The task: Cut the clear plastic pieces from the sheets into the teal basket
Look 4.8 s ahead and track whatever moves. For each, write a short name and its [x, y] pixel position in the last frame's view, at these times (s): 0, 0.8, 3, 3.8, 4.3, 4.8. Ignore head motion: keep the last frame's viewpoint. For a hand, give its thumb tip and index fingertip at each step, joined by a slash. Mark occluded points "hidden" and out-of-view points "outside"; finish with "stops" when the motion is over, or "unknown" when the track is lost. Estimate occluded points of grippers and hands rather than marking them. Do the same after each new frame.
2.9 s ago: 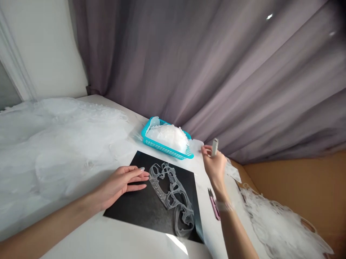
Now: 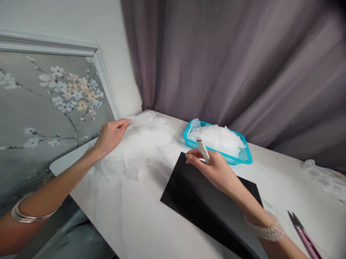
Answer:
white craft knife: [203, 150] [152, 147] [192, 130] [308, 54] hidden outside
clear molded plastic sheet: hidden hidden hidden [212, 151] [293, 177] outside
clear molded plastic sheet: [142, 144] [140, 144] [141, 137] [187, 168] hidden [227, 203]
left hand: [128, 123]/[131, 124] [145, 159]/[140, 135] [150, 103]/[148, 101] [224, 33]/[215, 53] [272, 93]/[250, 23] [268, 132]/[267, 144]
right hand: [190, 154]/[189, 160] [163, 143]/[158, 142] [188, 129]/[183, 134] [263, 82]/[261, 104] unknown

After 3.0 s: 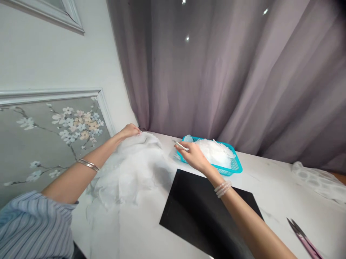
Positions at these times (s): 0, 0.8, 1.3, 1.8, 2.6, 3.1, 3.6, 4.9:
white craft knife: [182, 147] [229, 97] outside [342, 130] outside outside outside [258, 182]
clear molded plastic sheet: hidden [195, 164] [233, 173] [339, 215] [275, 215] [293, 222] [321, 234] [204, 212]
clear molded plastic sheet: [138, 158] [172, 179] [308, 152] [209, 207] [203, 183] [154, 175] [131, 171] hidden
left hand: [145, 127]/[143, 124] [182, 87]/[182, 95] [214, 120]/[195, 81] [226, 143]/[231, 152] [195, 120]/[193, 133] unknown
right hand: [178, 146]/[175, 151] [211, 113]/[216, 125] [250, 85]/[252, 91] [318, 130]/[319, 133] [311, 133]/[329, 156] unknown

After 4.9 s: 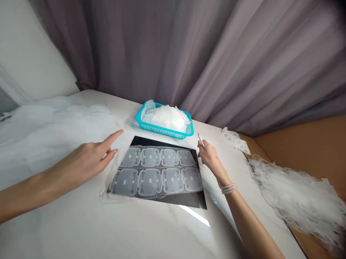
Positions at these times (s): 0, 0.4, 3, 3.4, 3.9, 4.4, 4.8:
white craft knife: [201, 141] [213, 152] [236, 170] [239, 171] [237, 172] [231, 165] [224, 164]
clear molded plastic sheet: [156, 170] [160, 173] [156, 175] [156, 175] [156, 175] [156, 175] [159, 181]
left hand: [115, 151]/[120, 132] [169, 170]/[175, 165] outside outside outside outside/[159, 252] [172, 175]/[169, 176]
right hand: [199, 142]/[197, 147] [216, 141]/[199, 151] [225, 159]/[222, 154] [226, 158]/[227, 155] [223, 159]/[224, 154] [222, 155]/[215, 154] [211, 156]/[208, 156]

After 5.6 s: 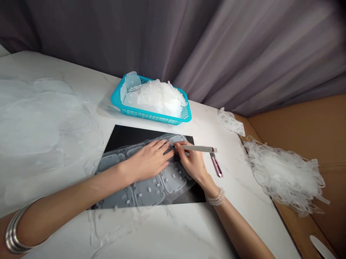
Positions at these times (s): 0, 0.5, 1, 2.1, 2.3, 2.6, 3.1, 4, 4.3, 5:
white craft knife: [195, 148] [190, 155] [184, 165] [258, 145] [275, 159] [248, 151] [235, 160] [220, 148] stops
clear plastic piece: [177, 140] [177, 140] [177, 140] [218, 138] [234, 148] [210, 146] [170, 157] stops
left hand: [169, 161]/[173, 151] [167, 161]/[170, 153] [168, 162]/[169, 149] [162, 161]/[171, 150] [163, 161]/[172, 150] [177, 150]/[179, 154] [172, 153]/[178, 152] [162, 144]/[174, 148] [159, 152]/[171, 146] [165, 157]/[171, 147]
right hand: [178, 144]/[172, 145] [176, 148]/[173, 153] [174, 152]/[169, 150] [232, 136]/[227, 133] [253, 143]/[249, 141] [234, 140]/[228, 137] [219, 152]/[191, 160] [203, 144]/[187, 152] [204, 143]/[187, 152] [204, 144]/[185, 155]

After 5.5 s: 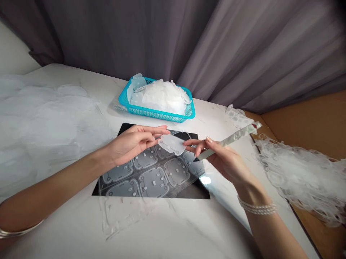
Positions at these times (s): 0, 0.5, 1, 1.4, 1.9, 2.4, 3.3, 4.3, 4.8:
white craft knife: [226, 141] [225, 144] [204, 74] [228, 119] [221, 180] [214, 187] [196, 198] [274, 217] [235, 183]
clear molded plastic sheet: [149, 173] [149, 173] [149, 173] [148, 174] [147, 164] [147, 164] [148, 182] stops
clear plastic piece: [172, 145] [171, 143] [160, 90] hidden hidden hidden hidden hidden hidden
clear plastic piece: [195, 165] [195, 165] [195, 165] [195, 165] [195, 165] [195, 165] [195, 165] [184, 176] [181, 168]
left hand: [160, 137]/[170, 134] [158, 131]/[163, 126] [145, 126]/[154, 124] [159, 151]/[169, 147] [180, 180]/[189, 170] [180, 181]/[187, 169] [177, 180]/[183, 166] [195, 155]/[201, 170] [193, 169]/[192, 172]
right hand: [205, 138]/[197, 158] [206, 138]/[192, 153] [188, 71]/[180, 85] [215, 110]/[197, 119] [195, 166]/[192, 168] [193, 170]/[190, 173] [190, 172]/[181, 164] [236, 182]/[210, 170] [194, 162]/[215, 168]

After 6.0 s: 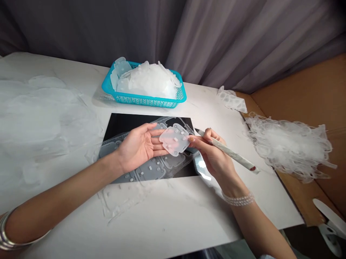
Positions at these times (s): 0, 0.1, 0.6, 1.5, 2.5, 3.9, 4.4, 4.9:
white craft knife: [227, 151] [226, 151] [228, 152] [223, 156] [215, 100] [191, 184] [182, 212] [171, 207]
clear molded plastic sheet: [143, 167] [143, 167] [143, 167] [143, 167] [143, 167] [137, 152] stops
clear plastic piece: [175, 140] [175, 140] [176, 140] [170, 141] [189, 80] hidden hidden hidden
left hand: [158, 123]/[172, 131] [157, 123]/[171, 131] [158, 124]/[172, 133] [166, 141]/[174, 137] [154, 128]/[164, 131] [154, 186]/[164, 167] [153, 187]/[163, 166] [154, 186]/[160, 164]
right hand: [191, 138]/[209, 143] [191, 139]/[209, 143] [192, 138]/[210, 145] [192, 138]/[207, 146] [194, 82]/[205, 93] [167, 164]/[159, 162] [169, 177]/[157, 167] [164, 173]/[155, 162]

